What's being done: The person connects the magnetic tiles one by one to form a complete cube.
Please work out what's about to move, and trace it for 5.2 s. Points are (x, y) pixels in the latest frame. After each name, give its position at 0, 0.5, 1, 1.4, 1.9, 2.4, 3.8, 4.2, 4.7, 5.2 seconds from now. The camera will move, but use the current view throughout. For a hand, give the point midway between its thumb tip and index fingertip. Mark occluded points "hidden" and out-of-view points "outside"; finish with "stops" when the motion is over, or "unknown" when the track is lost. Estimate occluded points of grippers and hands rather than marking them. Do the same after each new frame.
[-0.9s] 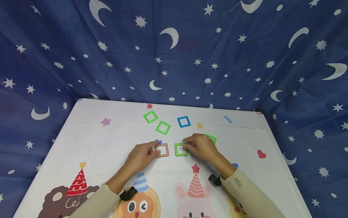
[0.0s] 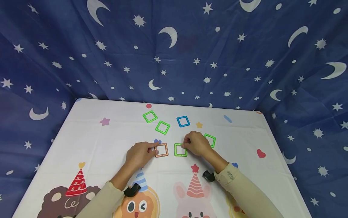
green and orange square magnetic tile: (181, 150) (180, 146) (180, 144) (179, 143) (177, 141) (173, 140) (167, 145) stops
right hand: (183, 146) (186, 145) (184, 143) (182, 143) (180, 140) (175, 141) (169, 145) stops

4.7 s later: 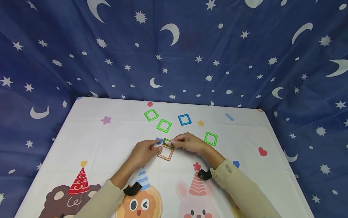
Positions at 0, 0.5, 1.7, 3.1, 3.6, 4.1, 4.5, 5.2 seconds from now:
orange square magnetic tile: (166, 153) (165, 152) (171, 157) stops
green square magnetic tile: (210, 139) (210, 139) (210, 139) (211, 138) (210, 141) (207, 141) (197, 139) (184, 138)
left hand: (161, 144) (162, 140) (164, 148) stops
right hand: (170, 145) (170, 145) (172, 143) (210, 134) (211, 137) (211, 140) (200, 139) (185, 141)

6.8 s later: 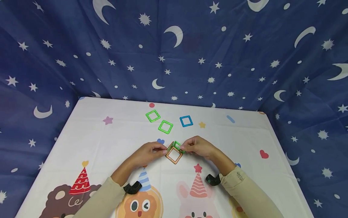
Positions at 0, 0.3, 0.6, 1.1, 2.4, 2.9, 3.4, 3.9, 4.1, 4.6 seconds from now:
green and orange square magnetic tile: (170, 149) (169, 148) (169, 149) (165, 153) (163, 156) stops
green square magnetic tile: (178, 147) (178, 147) (178, 146) (174, 147) (170, 149) stops
right hand: (180, 149) (179, 149) (180, 148) (178, 148) (174, 149) (173, 147) (173, 146) (182, 125) (186, 119) (188, 120)

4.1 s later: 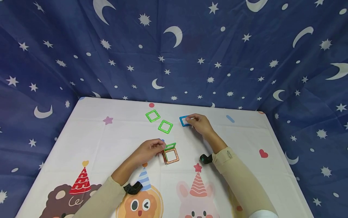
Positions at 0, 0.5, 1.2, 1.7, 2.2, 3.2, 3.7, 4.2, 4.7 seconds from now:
blue square magnetic tile: (186, 121) (185, 122) (184, 126) (184, 128) (185, 138) (181, 151) (179, 151) stops
right hand: (185, 118) (188, 120) (188, 125) (187, 128) (186, 137) (183, 153) (181, 154) (179, 153) (178, 151)

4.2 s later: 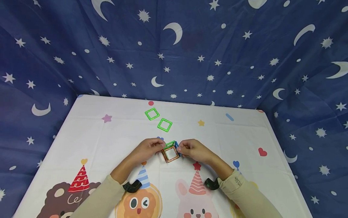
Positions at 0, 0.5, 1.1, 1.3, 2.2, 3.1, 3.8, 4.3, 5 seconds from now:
blue square magnetic tile: (177, 148) (177, 148) (174, 145) stops
right hand: (179, 152) (178, 150) (176, 145) (176, 145) (174, 143) (174, 143) (174, 143) (174, 143) (173, 125)

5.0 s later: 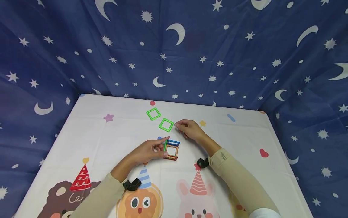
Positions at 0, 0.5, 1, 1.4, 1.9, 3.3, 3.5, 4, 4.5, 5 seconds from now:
green square magnetic tile: (166, 125) (166, 125) (166, 127) (166, 127) (170, 130) (186, 145) (184, 149) (181, 150) stops
right hand: (175, 126) (170, 122) (172, 126) (172, 126) (175, 129) (188, 147) (186, 151) (182, 154) (179, 154) (178, 154)

